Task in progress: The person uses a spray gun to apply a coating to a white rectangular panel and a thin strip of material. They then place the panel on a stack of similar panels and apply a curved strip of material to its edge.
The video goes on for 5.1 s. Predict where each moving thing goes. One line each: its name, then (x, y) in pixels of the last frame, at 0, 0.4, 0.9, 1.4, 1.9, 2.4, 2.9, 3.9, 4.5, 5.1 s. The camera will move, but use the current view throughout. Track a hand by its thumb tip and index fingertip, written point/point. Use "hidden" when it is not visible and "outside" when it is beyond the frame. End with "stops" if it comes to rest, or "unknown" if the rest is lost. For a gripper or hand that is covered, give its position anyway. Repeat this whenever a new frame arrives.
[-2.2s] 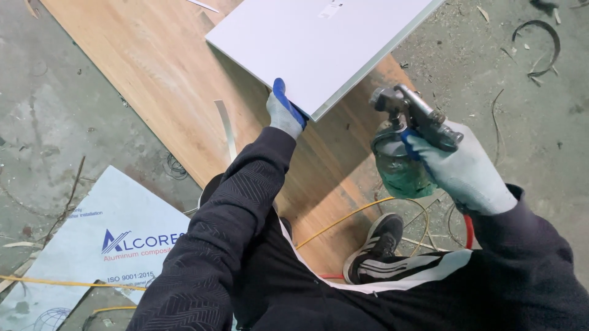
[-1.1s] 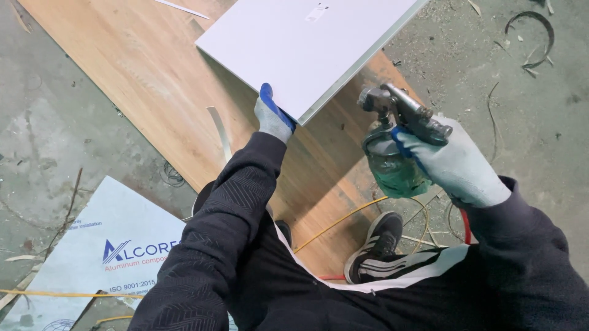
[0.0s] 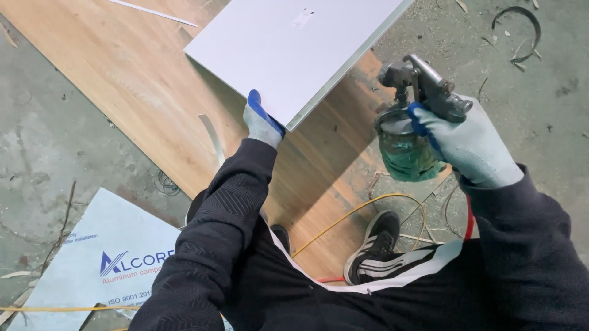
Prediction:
metal spray gun with green cup: (411, 118) (420, 109) (421, 106) (422, 105) (427, 97) (444, 82) (448, 72) (453, 65) (456, 60) (415, 90)
left hand: (256, 93)/(268, 87) (253, 92)/(265, 87) (253, 92)/(267, 86) (249, 94)/(264, 86) (246, 95)/(261, 87) (248, 95)/(261, 86) (245, 95)/(256, 86) stops
right hand: (409, 109)/(400, 89) (421, 100)/(418, 103) (419, 95)/(410, 91) (417, 89)/(409, 86) (425, 80)/(420, 83) (443, 61)/(438, 55) (448, 51)/(445, 60) (455, 38)/(468, 51) (463, 32)/(474, 38) (414, 71)/(410, 77)

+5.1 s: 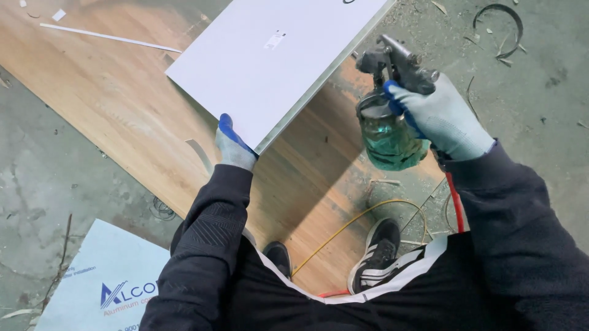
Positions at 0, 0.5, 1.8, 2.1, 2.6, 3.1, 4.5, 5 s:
white rectangular panel: (272, 52) (270, 57) (268, 58) (277, 55) (288, 52) (291, 54) (296, 27) (362, 11)
metal spray gun with green cup: (392, 103) (359, 133) (428, 115) (423, 162) (423, 171) stops
thin curved cream edge-banding strip: (205, 161) (205, 161) (205, 161) (205, 161) (205, 161) (205, 161) (227, 187) (232, 175)
left hand: (227, 116)/(242, 106) (233, 104)/(239, 111) (230, 109)/(242, 102) (241, 102)/(240, 107) (257, 104)/(249, 111) (259, 109)/(255, 117) (252, 253)/(216, 253) (253, 240)/(241, 249)
right hand: (389, 84)/(386, 90) (351, 120)/(359, 128) (437, 118)/(427, 106) (432, 165)/(434, 171) (436, 187)/(454, 175) (433, 126)/(419, 113) (368, 24)/(368, 27) unknown

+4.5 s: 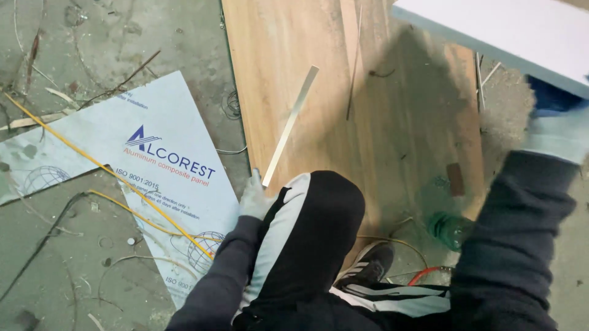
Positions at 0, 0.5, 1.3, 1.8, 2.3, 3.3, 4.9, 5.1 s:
white rectangular panel: (511, 32) (585, 63) outside hidden hidden hidden hidden hidden
thin curved cream edge-banding strip: (290, 125) (294, 120) (296, 113) (359, 13) outside hidden hidden hidden
left hand: (282, 191)/(253, 168) (280, 183)/(263, 182) (269, 151)/(260, 149) unknown

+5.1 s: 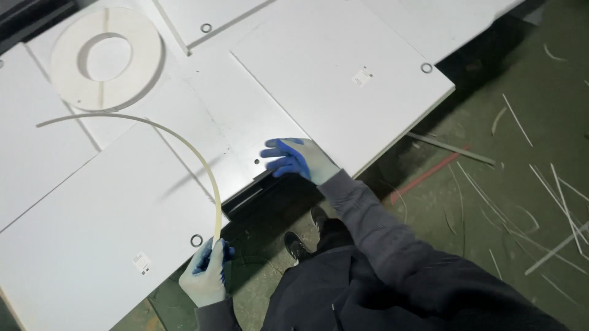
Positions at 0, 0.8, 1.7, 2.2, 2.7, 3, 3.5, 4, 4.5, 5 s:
thin curved cream edge-banding strip: (170, 131) (265, 112) (352, 94) (411, 59) (406, 40) (378, 48) (389, 75) (449, 98) (473, 122) (427, 135)
left hand: (219, 240)/(214, 239) (317, 202)/(312, 202) (375, 179)/(362, 179) (405, 156)/(392, 154) (403, 129)/(387, 123) (383, 140)/(379, 132) (394, 174)/(381, 170) (399, 198)/(396, 197) (378, 199)/(376, 198) (348, 186)/(350, 190)
right hand: (284, 137)/(270, 143) (458, 111)/(412, 113) (411, 129)/(391, 142) (460, 101)/(451, 79) (408, 119)/(397, 116) (379, 129)/(382, 121) (432, 85)/(414, 63) (435, 38)/(409, 3) (478, 41)/(444, 20) (468, 66)/(472, 56)

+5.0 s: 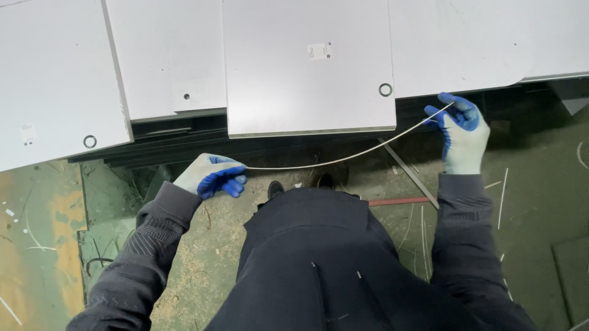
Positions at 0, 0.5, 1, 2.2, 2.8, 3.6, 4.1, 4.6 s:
thin curved cream edge-banding strip: (350, 157) (338, 149) (332, 151) (317, 133) stops
left hand: (243, 166)/(248, 170) (244, 160)/(238, 151) (251, 150)/(229, 143) (241, 136)/(219, 126) (229, 131)/(226, 125) (228, 135)/(224, 129) (228, 136)/(228, 130) (229, 137)/(229, 131)
right hand: (436, 109)/(446, 100) (418, 128)/(431, 122) (417, 127)/(429, 121) (407, 127)/(418, 122) (409, 126)/(422, 123) (408, 132)/(423, 129) (414, 130)/(421, 127) (413, 127)/(420, 123)

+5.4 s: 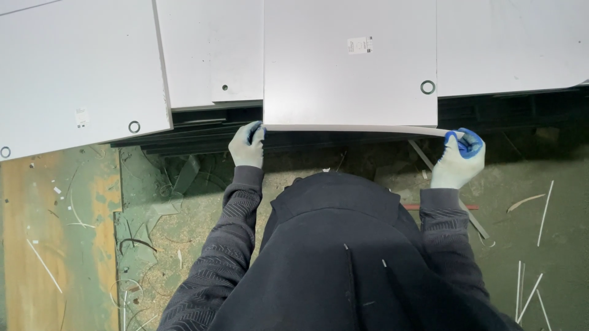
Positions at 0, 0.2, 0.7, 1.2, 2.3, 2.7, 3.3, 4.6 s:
left hand: (260, 128)/(261, 123) (261, 128)/(261, 122) (264, 127)/(264, 122) (264, 127)/(259, 106) (280, 128)/(274, 127) (278, 130)/(290, 125) (300, 132)/(290, 124) (308, 127)/(320, 110)

